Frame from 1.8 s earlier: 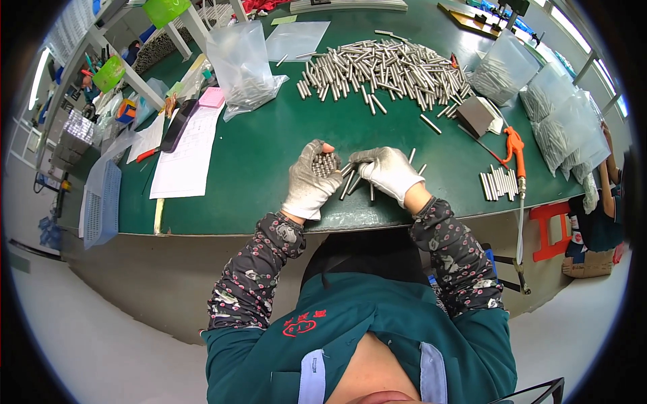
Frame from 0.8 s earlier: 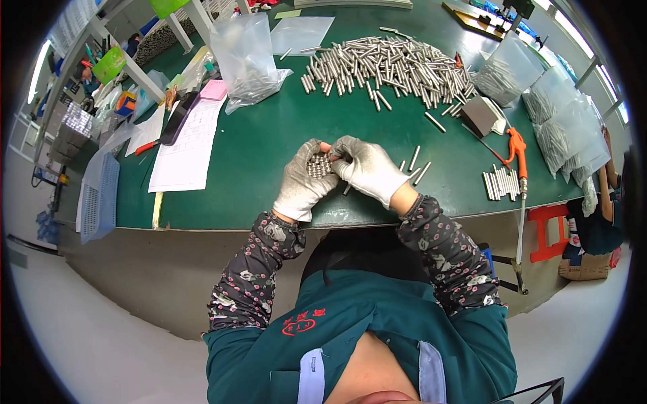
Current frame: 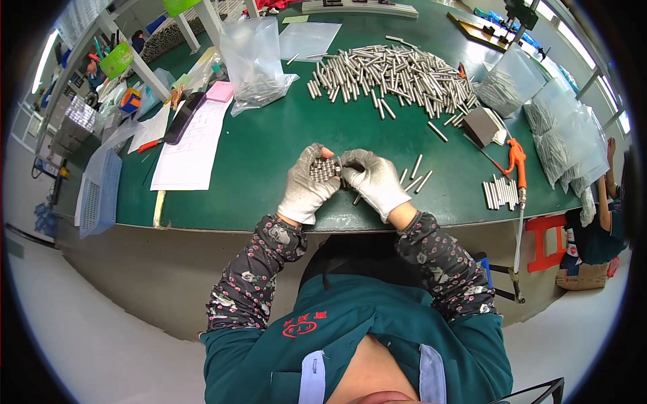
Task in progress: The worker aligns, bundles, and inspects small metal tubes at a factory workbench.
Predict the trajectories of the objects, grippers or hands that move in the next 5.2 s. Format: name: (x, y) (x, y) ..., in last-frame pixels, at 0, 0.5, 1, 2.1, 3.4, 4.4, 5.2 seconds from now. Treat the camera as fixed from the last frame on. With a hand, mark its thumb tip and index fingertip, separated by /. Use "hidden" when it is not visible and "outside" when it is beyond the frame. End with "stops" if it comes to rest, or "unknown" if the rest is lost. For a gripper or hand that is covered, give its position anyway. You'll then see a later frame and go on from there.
bundle of metal tubes: (323, 170) (324, 168) (327, 168) (328, 170) (317, 171) (337, 167) (373, 179)
small metal tube: (357, 199) (357, 188) (356, 178) hidden hidden hidden hidden
left hand: (338, 179)/(328, 152) (342, 182)/(326, 138) (344, 182)/(334, 144) (346, 185)/(336, 142) (330, 181)/(322, 144) (360, 177)/(349, 144) (384, 204)/(348, 128)
right hand: (346, 168)/(344, 163) (349, 174)/(344, 162) (370, 170)/(364, 164) (352, 173)/(347, 165) (464, 189)/(466, 177) (463, 191)/(467, 180) (379, 192)/(380, 167)

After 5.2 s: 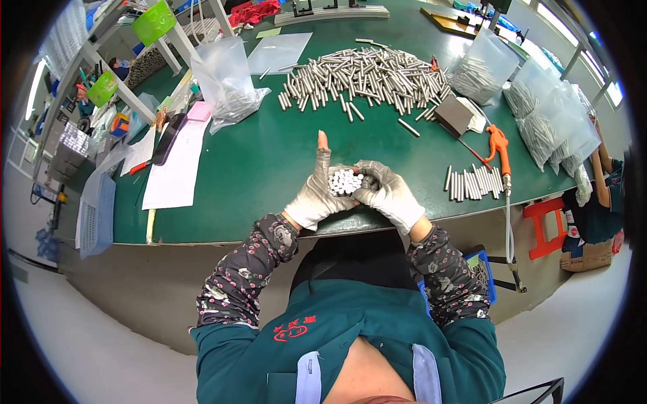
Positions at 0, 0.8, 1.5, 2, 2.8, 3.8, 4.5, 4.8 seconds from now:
left hand: (359, 205)/(316, 135) (367, 209)/(345, 143) (365, 203)/(342, 140) (365, 203)/(344, 141) (360, 203)/(351, 142) stops
right hand: (351, 194)/(353, 170) (356, 198)/(359, 171) (354, 192)/(356, 165) (360, 189)/(362, 164) (365, 187)/(362, 169) (369, 176)/(368, 167) (361, 176)/(361, 171) (367, 168)/(365, 163)

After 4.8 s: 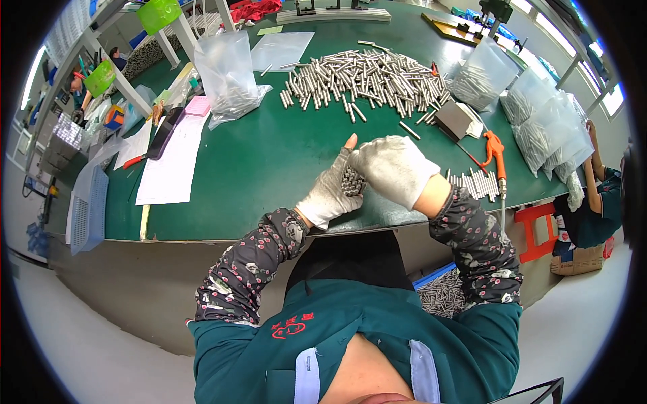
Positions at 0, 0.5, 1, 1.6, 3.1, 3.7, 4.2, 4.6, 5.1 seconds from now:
small metal tube: hidden (374, 161) (409, 174) (439, 187) stops
left hand: (361, 202)/(351, 141) (360, 201)/(350, 139) (359, 202)/(346, 137) (363, 208)/(326, 134) (361, 204)/(355, 165) (355, 204)/(352, 147) (359, 205)/(350, 138) (357, 204)/(347, 136) (359, 205)/(344, 134)
right hand: (369, 169)/(366, 163) (384, 153)/(382, 149) (402, 181)/(400, 169) (357, 193)/(358, 169) (354, 196)/(353, 169) (360, 189)/(361, 171) (359, 186)/(362, 172) (364, 172)/(363, 160) (369, 171)/(364, 163)

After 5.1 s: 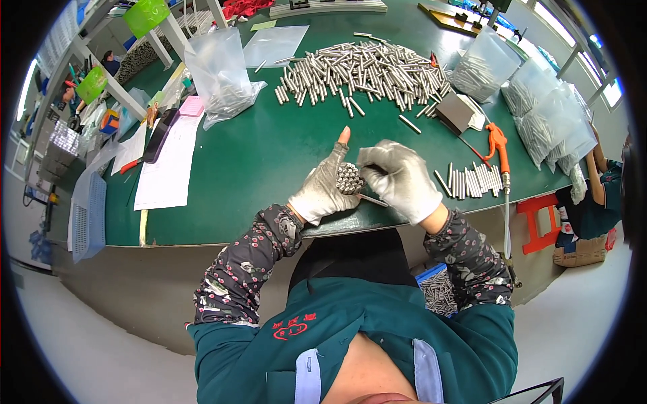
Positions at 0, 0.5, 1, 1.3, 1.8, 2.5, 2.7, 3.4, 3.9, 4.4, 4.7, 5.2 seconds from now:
bundle of metal tubes: (349, 179) (343, 185) (346, 184) (349, 182) (351, 177) (351, 176) (349, 176) (349, 177) (349, 177) (345, 175) (345, 175) (336, 176)
small metal tube: hidden hidden hidden hidden (364, 156) (441, 191) stops
small metal tube: (373, 200) (373, 200) (373, 200) (373, 200) (373, 200) (373, 200) (371, 201) (366, 199) (365, 196) (366, 187) (366, 181) hidden
small metal tube: hidden hidden hidden hidden (371, 194) (371, 194) (370, 194) (368, 193) (367, 191) (369, 172) (366, 174) (355, 171)
right hand: (369, 169)/(365, 160) (344, 178)/(340, 170) (346, 177)/(341, 168) (351, 174)/(347, 164) (384, 147)/(384, 145) (373, 219)/(388, 190) (372, 214)/(386, 194) (381, 200)/(380, 193) (379, 193)/(378, 187) (363, 183)/(362, 163) (363, 187)/(361, 163) (356, 181)/(355, 149)

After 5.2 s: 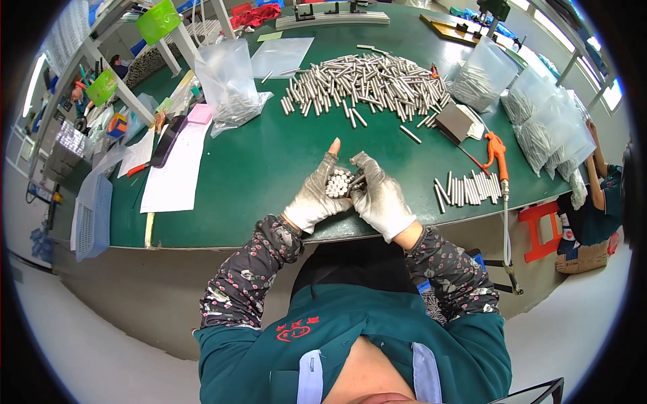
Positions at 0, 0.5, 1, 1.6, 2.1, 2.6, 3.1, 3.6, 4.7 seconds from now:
left hand: (353, 206)/(339, 145) (350, 205)/(345, 168) (354, 203)/(346, 161) (360, 206)/(349, 146) stops
right hand: (358, 189)/(357, 158) (351, 190)/(352, 152) (347, 195)/(349, 169) (360, 191)/(356, 170) (359, 185)/(359, 175) (360, 188)/(359, 179) (362, 185)/(361, 175) (361, 186)/(361, 177) (405, 179)/(405, 171)

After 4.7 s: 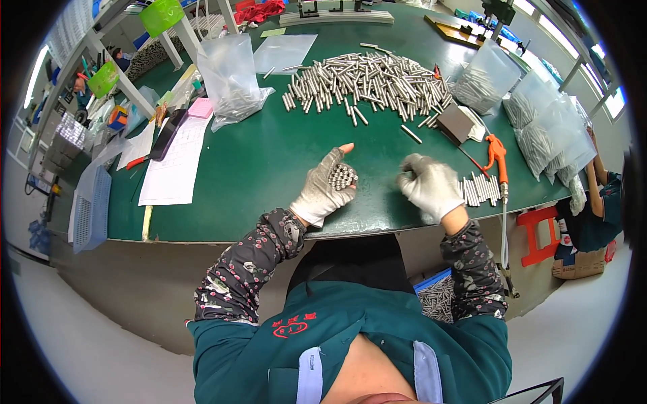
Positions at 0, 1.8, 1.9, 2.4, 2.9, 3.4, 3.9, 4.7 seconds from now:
small metal tube: hidden hidden hidden (415, 200) (421, 193) (427, 186) stops
right hand: (404, 179)/(405, 170) (353, 178)/(347, 171) (349, 178)/(346, 169) (412, 180)/(412, 176) (370, 178)/(367, 173) (349, 180)/(348, 175) (354, 170)/(350, 162) (369, 173)/(369, 168)

